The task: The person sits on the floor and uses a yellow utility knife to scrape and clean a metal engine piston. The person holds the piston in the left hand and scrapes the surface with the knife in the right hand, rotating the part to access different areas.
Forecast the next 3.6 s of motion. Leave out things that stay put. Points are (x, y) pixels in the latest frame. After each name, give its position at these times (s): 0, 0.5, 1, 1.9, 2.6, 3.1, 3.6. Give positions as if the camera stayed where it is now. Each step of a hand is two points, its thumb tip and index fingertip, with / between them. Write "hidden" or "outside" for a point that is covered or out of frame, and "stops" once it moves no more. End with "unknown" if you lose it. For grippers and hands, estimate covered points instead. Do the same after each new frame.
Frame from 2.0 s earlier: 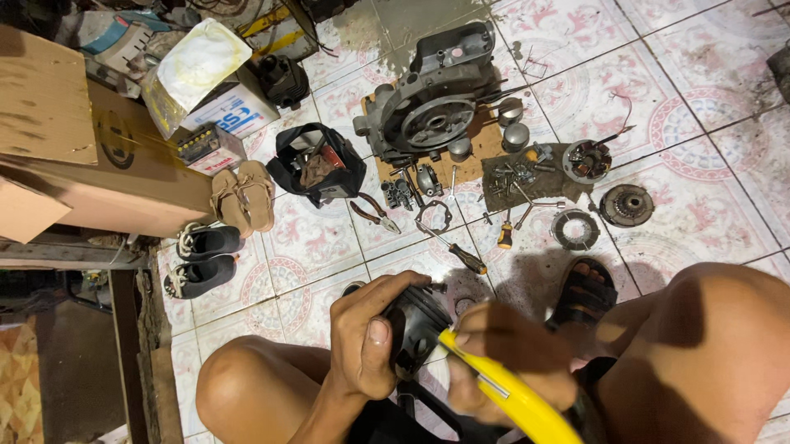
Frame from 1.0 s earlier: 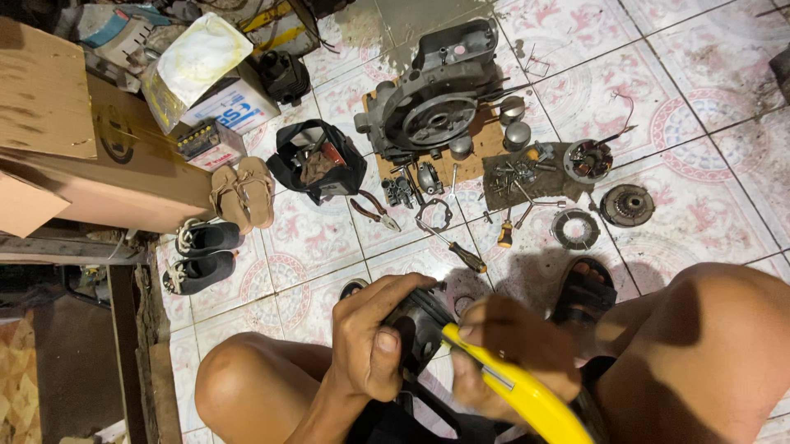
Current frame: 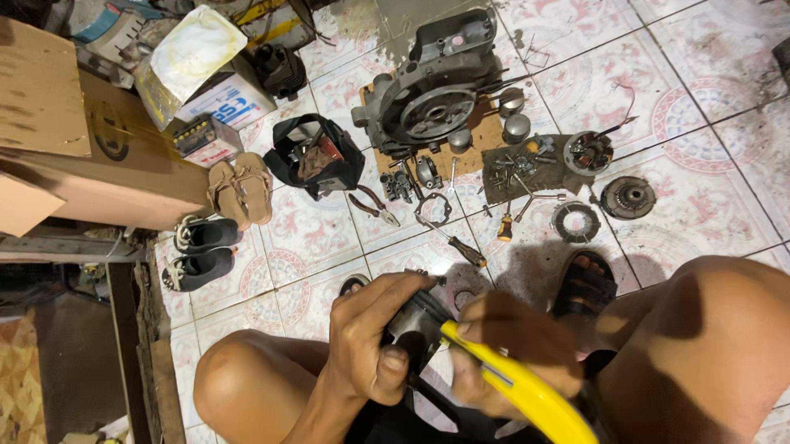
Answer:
yellow utility knife: (513, 381) (511, 386) (507, 388) (498, 397) (501, 395) stops
left hand: (393, 358)/(426, 283) (382, 348)/(426, 281) (372, 342)/(424, 279) (360, 327)/(424, 279) (360, 322)/(426, 282) (356, 347)/(418, 274) (368, 350)/(421, 275)
right hand: (452, 358)/(475, 362) (450, 360)/(470, 358) (447, 358)/(460, 350) (444, 362)/(461, 364) (445, 371)/(454, 346) stops

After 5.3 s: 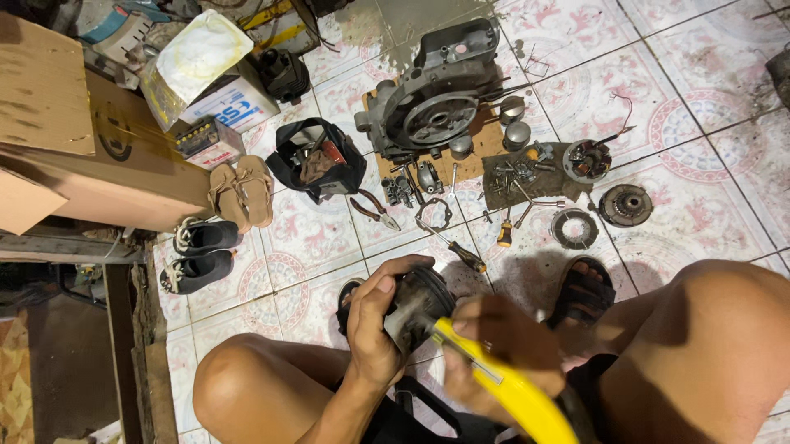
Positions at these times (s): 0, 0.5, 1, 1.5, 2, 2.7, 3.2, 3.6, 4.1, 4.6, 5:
yellow utility knife: (504, 379) (507, 375) (512, 375) (515, 375) (514, 374) (490, 388) (495, 388) (517, 372) (525, 375) (525, 375) (510, 387)
left hand: (389, 279)/(430, 264) (393, 283)/(430, 264) (393, 286)/(430, 265) (397, 287)/(434, 264) (393, 284)/(433, 265) (389, 282)/(430, 270) (390, 282)/(432, 267) (388, 285)/(430, 267) (391, 291)/(432, 266) (394, 293)/(434, 267) (399, 295)/(436, 267)
right hand: (449, 337)/(467, 339) (453, 339)/(464, 331) (458, 337)/(467, 328) (451, 342)/(466, 338) (453, 342)/(465, 340) (442, 356)/(448, 342) (453, 356)/(458, 343) (459, 338)/(474, 327) (463, 344)/(481, 336) (464, 351)/(474, 338) (464, 357)/(476, 341)

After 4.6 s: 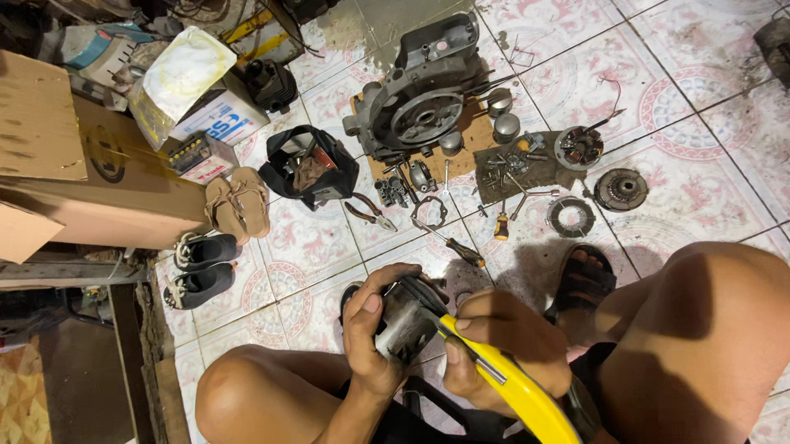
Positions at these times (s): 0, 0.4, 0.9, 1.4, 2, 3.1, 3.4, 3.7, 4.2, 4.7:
metal engine piston: (409, 319) (412, 321) (388, 282) (396, 275) (404, 280) (380, 262) stops
yellow utility knife: (509, 376) (494, 389) (520, 356) (542, 270) (515, 291) (469, 330) (471, 329) (482, 326) (477, 338) (475, 341)
left hand: (377, 303)/(417, 273) (382, 304)/(419, 272) (353, 266)/(385, 246) (384, 298)/(361, 240) (365, 259)/(373, 259) (320, 239)/(367, 206) (319, 237)/(369, 206) (315, 243)/(367, 206) stops
right hand: (448, 356)/(457, 341) (448, 361)/(459, 345) (469, 342)/(469, 305) (474, 265)/(473, 242) (444, 278)/(443, 254) (394, 316)/(398, 285) (402, 311)/(401, 284) (407, 314)/(407, 285) (408, 310)/(404, 289) (402, 325)/(401, 294)

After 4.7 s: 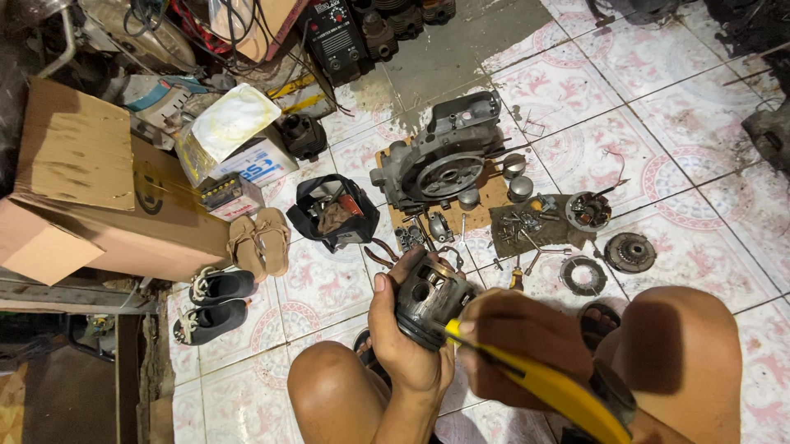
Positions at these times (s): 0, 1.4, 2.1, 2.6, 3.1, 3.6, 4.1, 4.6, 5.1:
yellow utility knife: (538, 374) (547, 371) (550, 371) (552, 373) stops
left hand: (376, 282)/(419, 253) (385, 283)/(423, 252) (385, 285)/(424, 254) (390, 285)/(426, 255) (391, 286)/(428, 256) (393, 287)/(431, 260) (395, 290)/(433, 265) stops
right hand: (469, 357)/(469, 328) (470, 348)/(472, 327) (471, 346)/(475, 324) (474, 344)/(476, 324) (477, 341)/(479, 321) (474, 344)/(477, 323) (474, 346)/(475, 327) stops

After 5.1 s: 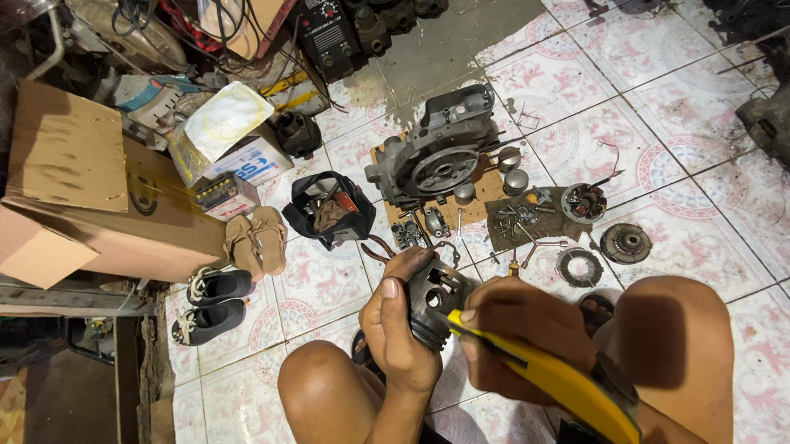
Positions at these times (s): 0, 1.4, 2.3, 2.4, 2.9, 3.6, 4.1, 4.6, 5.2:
left hand: (391, 286)/(430, 261) (374, 293)/(428, 263) (384, 292)/(435, 265) (384, 292)/(434, 267) (382, 290)/(432, 264) (388, 293)/(440, 267) stops

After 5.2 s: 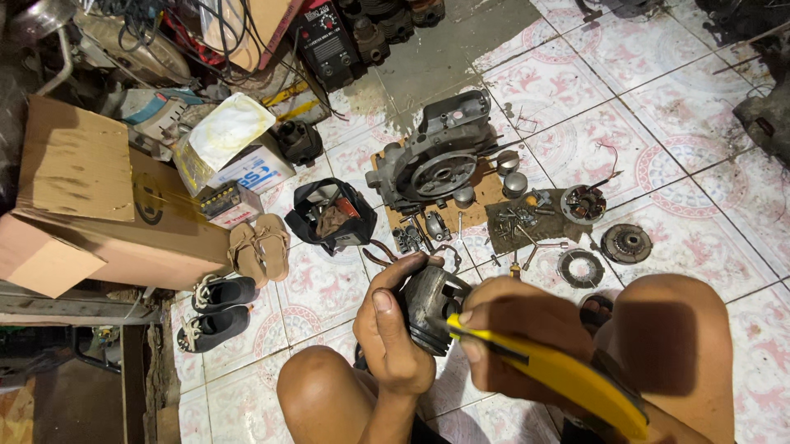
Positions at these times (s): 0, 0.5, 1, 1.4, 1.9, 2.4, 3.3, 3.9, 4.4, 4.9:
yellow utility knife: (547, 363) (548, 361) (546, 363) (547, 371) (546, 369) (548, 369) (552, 362) (554, 365) (555, 382) (552, 390)
left hand: (383, 298)/(418, 264) (386, 299)/(421, 264) (384, 298)/(419, 263) (385, 298)/(420, 263) (383, 298)/(419, 262) (383, 298)/(419, 264) (385, 299)/(421, 262) (387, 304)/(422, 266) (383, 336)/(418, 276) (380, 336)/(415, 273)
right hand: (464, 351)/(464, 325) (466, 351)/(466, 323) (467, 353)/(465, 324) (467, 349)/(466, 326) (468, 353)/(467, 326) (471, 344)/(468, 325) (472, 346)/(468, 324) (474, 345)/(471, 324) (477, 360)/(472, 339) (473, 361)/(469, 340)

